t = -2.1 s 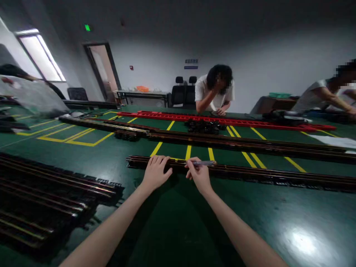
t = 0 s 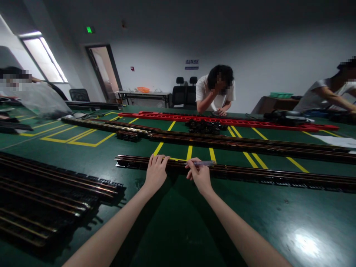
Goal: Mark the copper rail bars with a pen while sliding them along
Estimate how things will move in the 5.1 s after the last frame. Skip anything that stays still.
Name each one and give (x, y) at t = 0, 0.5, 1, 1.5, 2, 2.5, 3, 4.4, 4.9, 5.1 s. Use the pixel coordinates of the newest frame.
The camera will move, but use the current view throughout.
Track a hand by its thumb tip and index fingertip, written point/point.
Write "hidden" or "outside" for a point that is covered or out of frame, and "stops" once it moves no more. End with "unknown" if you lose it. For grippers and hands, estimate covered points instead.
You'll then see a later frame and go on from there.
black rail strip with copper bars: (245, 173) (244, 172) (243, 173) (241, 173) (239, 172) (237, 172) (237, 172) (237, 172) (234, 172) (233, 172)
left hand: (161, 166)/(170, 158) (171, 168)/(172, 159) (172, 167)/(171, 161) (167, 165)/(171, 159) (163, 165)/(170, 158) (160, 166)/(169, 158) (168, 167)/(170, 159) (171, 166)/(170, 160) (168, 165)/(171, 158) (166, 165)/(172, 159)

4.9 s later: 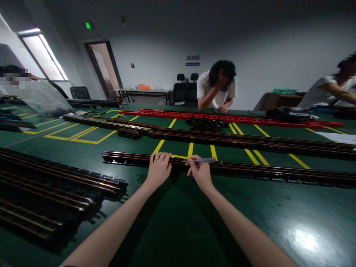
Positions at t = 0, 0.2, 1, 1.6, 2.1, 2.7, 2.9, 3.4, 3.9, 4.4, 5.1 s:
black rail strip with copper bars: (235, 169) (234, 169) (232, 168) (232, 168) (231, 168) (231, 168) (229, 168) (224, 167) (222, 167) stops

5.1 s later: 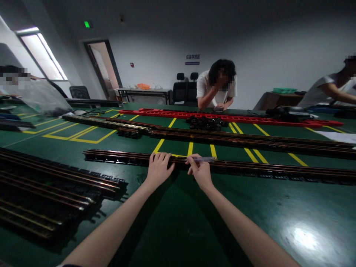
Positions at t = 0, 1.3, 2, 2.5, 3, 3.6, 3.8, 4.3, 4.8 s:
black rail strip with copper bars: (221, 166) (210, 165) (210, 166) (210, 166) (203, 165) (198, 164) stops
left hand: (172, 163)/(171, 156) (162, 162)/(171, 155) (173, 163)/(171, 156) (172, 163)/(171, 156) (167, 162)/(173, 156) (163, 162)/(172, 155) (164, 162)/(171, 156) (164, 163)/(172, 157) (173, 164)/(172, 156)

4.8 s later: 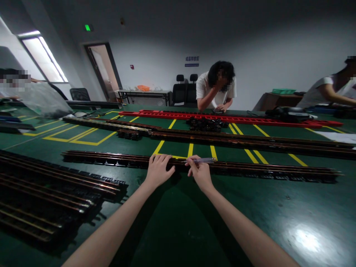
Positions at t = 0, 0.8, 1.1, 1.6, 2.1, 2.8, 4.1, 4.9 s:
black rail strip with copper bars: (197, 165) (196, 165) (191, 165) (185, 165) (185, 165) (185, 164) (185, 164) (177, 164)
left hand: (173, 165)/(172, 158) (172, 164)/(174, 158) (168, 163)/(174, 157) (163, 165)/(173, 158) (164, 166)/(174, 158) (165, 165)/(173, 158) (173, 164)/(173, 158) (166, 163)/(173, 157)

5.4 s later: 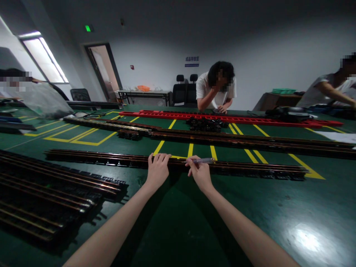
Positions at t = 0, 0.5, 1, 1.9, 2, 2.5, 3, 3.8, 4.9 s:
black rail strip with copper bars: (173, 163) (173, 163) (172, 163) (173, 163) (173, 163) (173, 163) (170, 163) (164, 162) (161, 162)
left hand: (164, 164)/(172, 157) (163, 164)/(172, 157) (166, 164)/(173, 159) (174, 165)/(171, 159) (174, 165)/(171, 159) (174, 165)/(172, 158) (172, 164)/(173, 158) (167, 164)/(173, 157) (163, 164)/(172, 157)

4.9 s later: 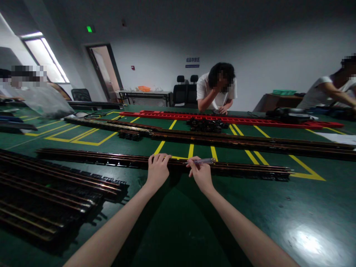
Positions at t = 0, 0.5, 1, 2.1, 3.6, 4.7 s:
black rail strip with copper bars: (161, 162) (158, 162) (158, 163) (158, 163) (156, 162) (148, 161)
left hand: (163, 164)/(172, 158) (161, 165)/(171, 158) (164, 164)/(172, 158) (178, 167)/(171, 159) (169, 165)/(175, 159) (169, 165)/(172, 158)

